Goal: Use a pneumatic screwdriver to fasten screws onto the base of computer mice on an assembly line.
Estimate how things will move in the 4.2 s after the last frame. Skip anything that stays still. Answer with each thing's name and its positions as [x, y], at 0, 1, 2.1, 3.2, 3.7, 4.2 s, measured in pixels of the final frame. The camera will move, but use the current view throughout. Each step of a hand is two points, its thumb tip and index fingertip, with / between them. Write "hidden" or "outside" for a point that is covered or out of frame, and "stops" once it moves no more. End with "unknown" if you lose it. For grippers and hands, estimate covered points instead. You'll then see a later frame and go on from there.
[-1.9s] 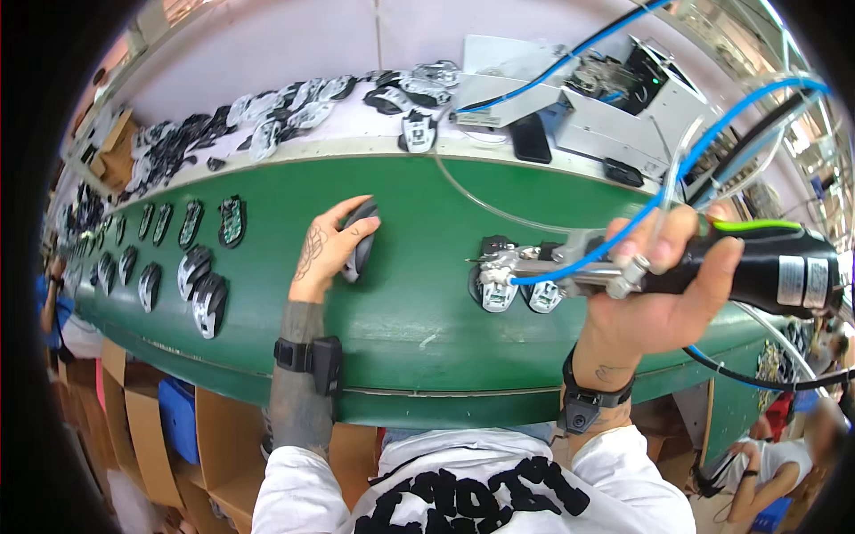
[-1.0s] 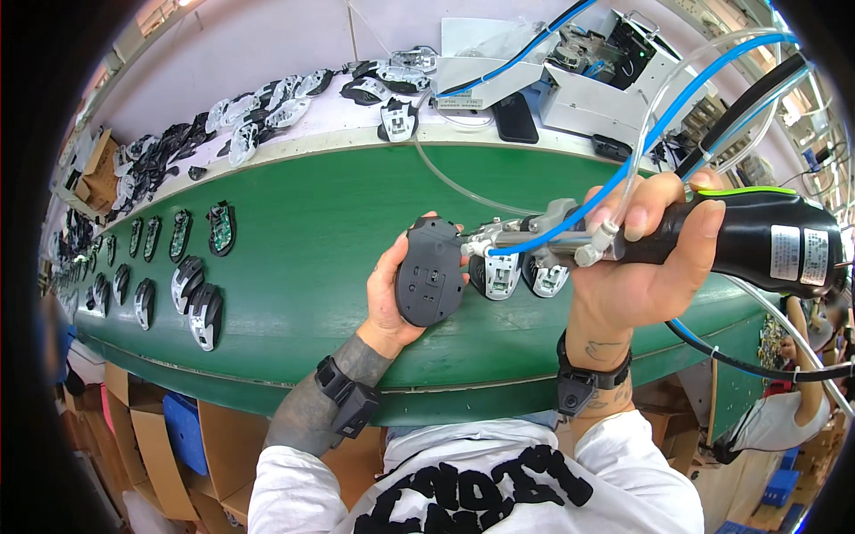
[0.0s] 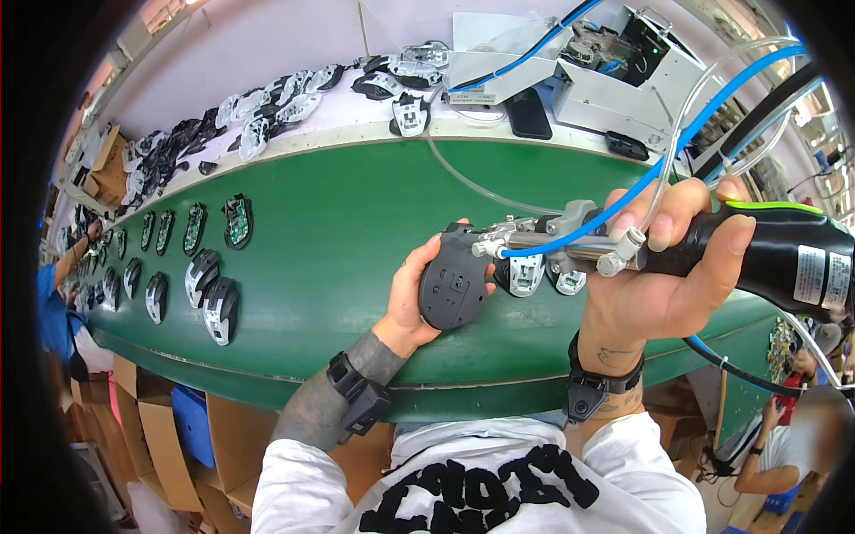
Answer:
pneumatic screwdriver: [715, 246] [677, 283] [655, 300] [718, 245] [712, 251] [681, 241]
black and white computer mouse: [453, 278] [401, 250] [410, 270] [440, 288] stops
black and white computer mouse: [220, 310] [220, 310] [220, 310] [239, 213] [246, 222] [261, 217]
left hand: [433, 237]/[469, 225] [378, 212]/[409, 195] [403, 225]/[430, 212] [266, 203]/[233, 200] [273, 210]/[238, 209] [289, 218]/[259, 192]
right hand: [753, 234]/[718, 174] [725, 278]/[667, 189] [721, 305]/[648, 196] [728, 211]/[700, 145] [723, 220]/[689, 148] [678, 206]/[668, 141]

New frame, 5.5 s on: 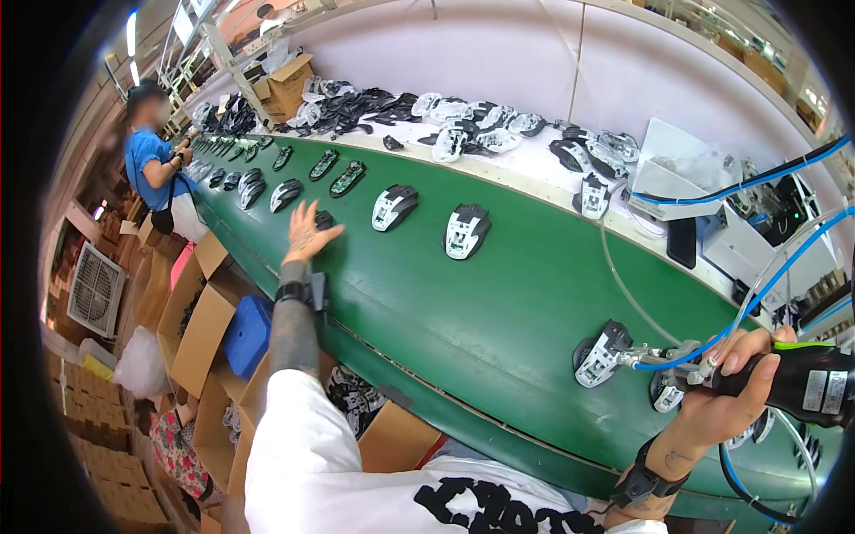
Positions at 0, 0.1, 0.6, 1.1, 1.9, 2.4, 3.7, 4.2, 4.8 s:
pneumatic screwdriver: [761, 378] [760, 374] [754, 371] [745, 368] [767, 364] [778, 388] [770, 394] [767, 398] [757, 410]
black and white computer mouse: [466, 231] [466, 231] [466, 231] [466, 231] [490, 230] [598, 344] [597, 346] [599, 351] [569, 311]
black and white computer mouse: [321, 222] [314, 226] [352, 171] [354, 172] [375, 194] stops
left hand: [338, 229]/[313, 201] [326, 237]/[305, 213] [353, 188]/[340, 165] [357, 190]/[350, 162] [505, 235]/[492, 211] [576, 308]/[595, 299] [573, 307]/[595, 300] [576, 313]/[602, 304] [551, 273]/[568, 267]
right hand: [776, 358]/[775, 322] [774, 356]/[774, 321] [766, 357]/[769, 328] [759, 353]/[763, 326] [758, 337]/[775, 315] [793, 377]/[793, 340] [797, 390]/[793, 346] [791, 392]/[789, 347] [799, 419]/[795, 362]

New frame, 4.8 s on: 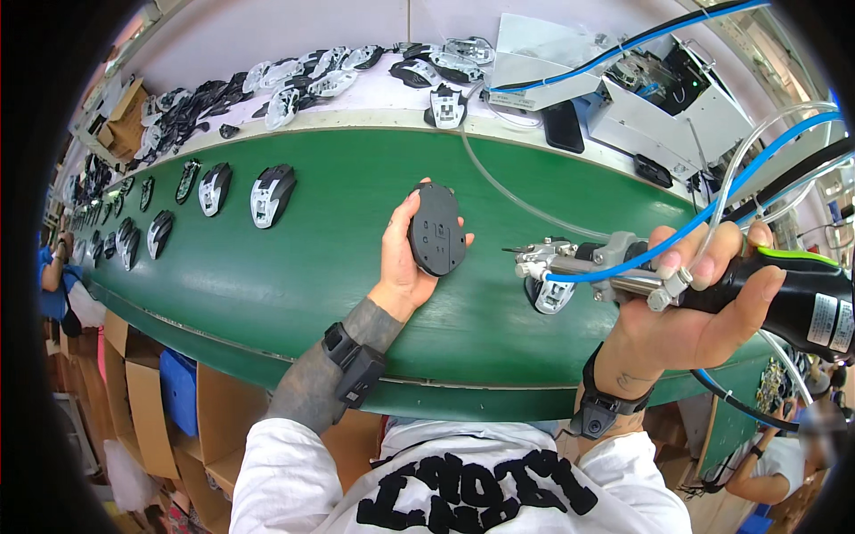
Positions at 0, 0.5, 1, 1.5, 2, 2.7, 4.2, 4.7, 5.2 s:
pneumatic screwdriver: [721, 283] [705, 290] [705, 294] [694, 310] [672, 312] [667, 314] [733, 314] [751, 300] [749, 302]
black and white computer mouse: [437, 230] [444, 235] [418, 227] [401, 229] [411, 239] [421, 243] [524, 260] stops
black and white computer mouse: [272, 195] [272, 195] [272, 195] [272, 195] [272, 195] [272, 195] [313, 177] [470, 270] [467, 269]
left hand: [414, 196]/[435, 184] [416, 200]/[443, 184] [405, 193]/[423, 175] [406, 195]/[423, 171] [413, 206]/[431, 177] [412, 211]/[432, 183] [336, 178]/[314, 156] [439, 223]/[478, 208] [438, 224]/[471, 209]
right hand: [783, 286]/[752, 218] [763, 293]/[729, 219] [787, 302]/[759, 215] [800, 345]/[778, 265] [785, 362]/[748, 289] [771, 362]/[748, 265] [810, 333]/[794, 245] [805, 301]/[787, 232] [804, 311]/[787, 231]

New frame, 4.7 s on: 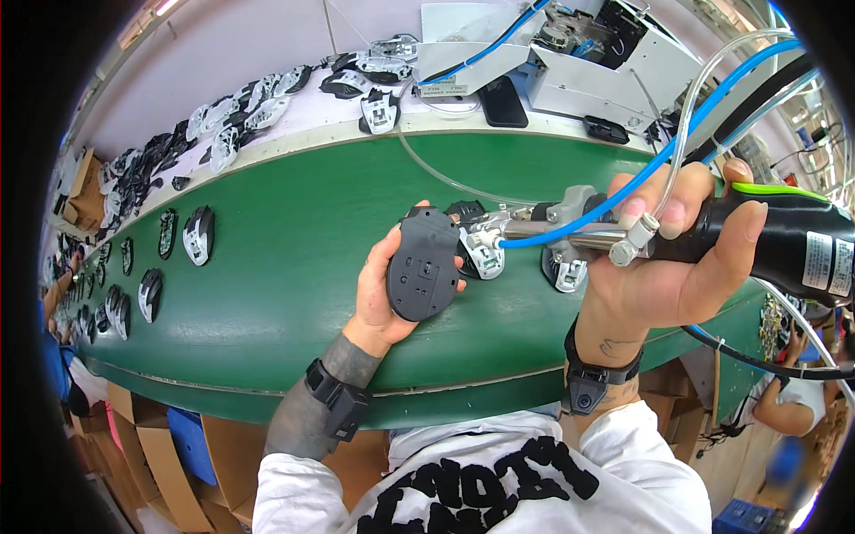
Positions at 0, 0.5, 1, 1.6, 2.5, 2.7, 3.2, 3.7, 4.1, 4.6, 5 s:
pneumatic screwdriver: [701, 234] [695, 236] [699, 239] [641, 266] [622, 290] [611, 293] [601, 295] [658, 258] [713, 255] [710, 241] [698, 240]
black and white computer mouse: [422, 263] [419, 263] [438, 280] [357, 246] [372, 251] [382, 256] [379, 262] [476, 263] stops
black and white computer mouse: [199, 235] [199, 235] [199, 235] [199, 235] [199, 235] [199, 235] [199, 235] [199, 235] [275, 222] [410, 269] [409, 274]
left hand: [392, 226]/[429, 203] [392, 227]/[423, 205] [416, 240]/[450, 223] [350, 213]/[374, 186] [369, 218]/[388, 194] [378, 221]/[399, 195] [376, 227]/[396, 197] [252, 204]/[213, 193] [310, 224]/[275, 199] [394, 228]/[424, 199] [394, 236]/[424, 200]
right hand: [765, 223]/[729, 155] [763, 234]/[724, 154] [764, 228]/[721, 154] [759, 288]/[713, 178] [777, 310]/[708, 261] [769, 326]/[710, 236] [758, 340]/[713, 234] [773, 277]/[728, 179] [785, 258]/[749, 171] [783, 243]/[751, 165] [781, 242]/[745, 164]

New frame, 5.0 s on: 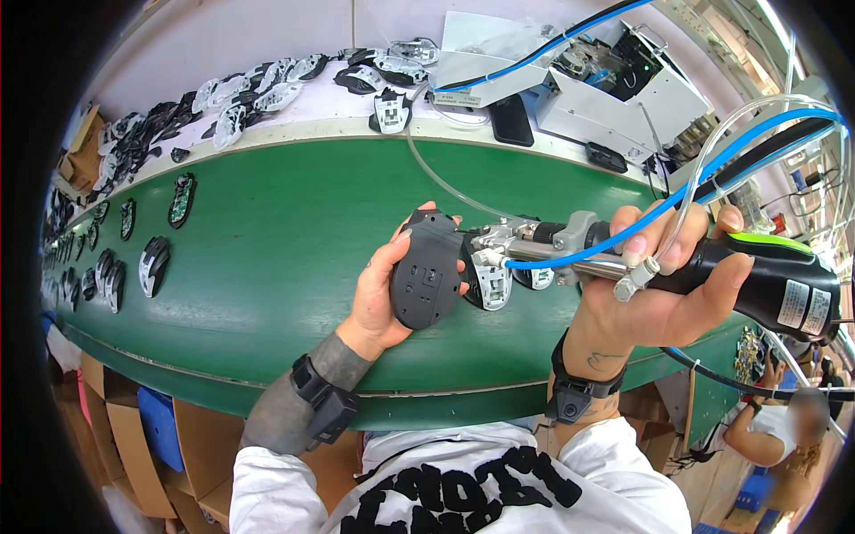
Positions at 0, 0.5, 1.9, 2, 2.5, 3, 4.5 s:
pneumatic screwdriver: [681, 264] [695, 281] [620, 299] [618, 298] [626, 319] [610, 319] [718, 295]
black and white computer mouse: [427, 270] [430, 270] [331, 254] [331, 255] [363, 262] [365, 271] hidden
black and white computer mouse: [154, 266] [154, 266] [154, 266] [154, 266] [154, 266] [154, 266] [251, 191]
left hand: [405, 234]/[434, 204] [412, 231]/[436, 218] [360, 209]/[386, 178] [362, 210]/[388, 180] [384, 216]/[406, 195] [389, 224]/[408, 205] [268, 189]/[244, 172]
right hand: [754, 271]/[729, 203] [767, 296]/[750, 224] [742, 332]/[716, 243] [742, 333]/[715, 242] [755, 361]/[734, 258] [744, 369]/[720, 260] [754, 283]/[733, 215]

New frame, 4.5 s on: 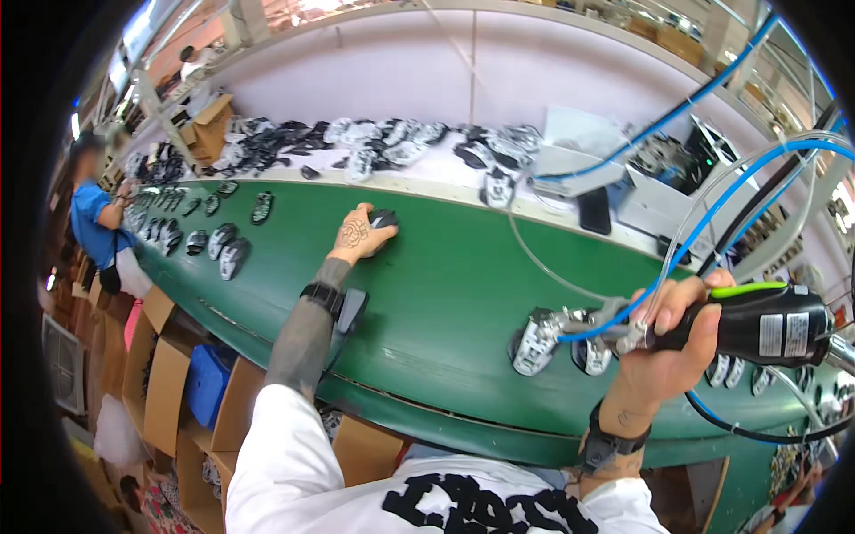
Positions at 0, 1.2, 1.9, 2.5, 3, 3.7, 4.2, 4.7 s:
pneumatic screwdriver: [695, 327] [685, 318] [681, 319] [651, 333] [627, 331] [612, 346] [646, 332] [656, 319]
black and white computer mouse: [379, 224] [503, 318] [508, 335] [476, 294] [479, 295] [493, 308] [492, 346] [492, 346]
black and white computer mouse: [232, 258] [232, 258] [232, 258] [232, 258] [232, 258] [232, 258] [232, 258] [265, 205]
left hand: [391, 227]/[372, 208] [491, 291]/[517, 276] [501, 306]/[530, 296] [462, 268]/[486, 251] [467, 270]/[490, 251] [482, 283]/[499, 266] [383, 258]/[367, 229] [275, 200]/[249, 199]
right hand: [717, 313]/[712, 271] [741, 314]/[724, 264] [732, 316]/[707, 267] [726, 347]/[707, 286] [696, 344]/[678, 285] [701, 369]/[682, 299] [680, 309]/[670, 275] [666, 308]/[663, 276]

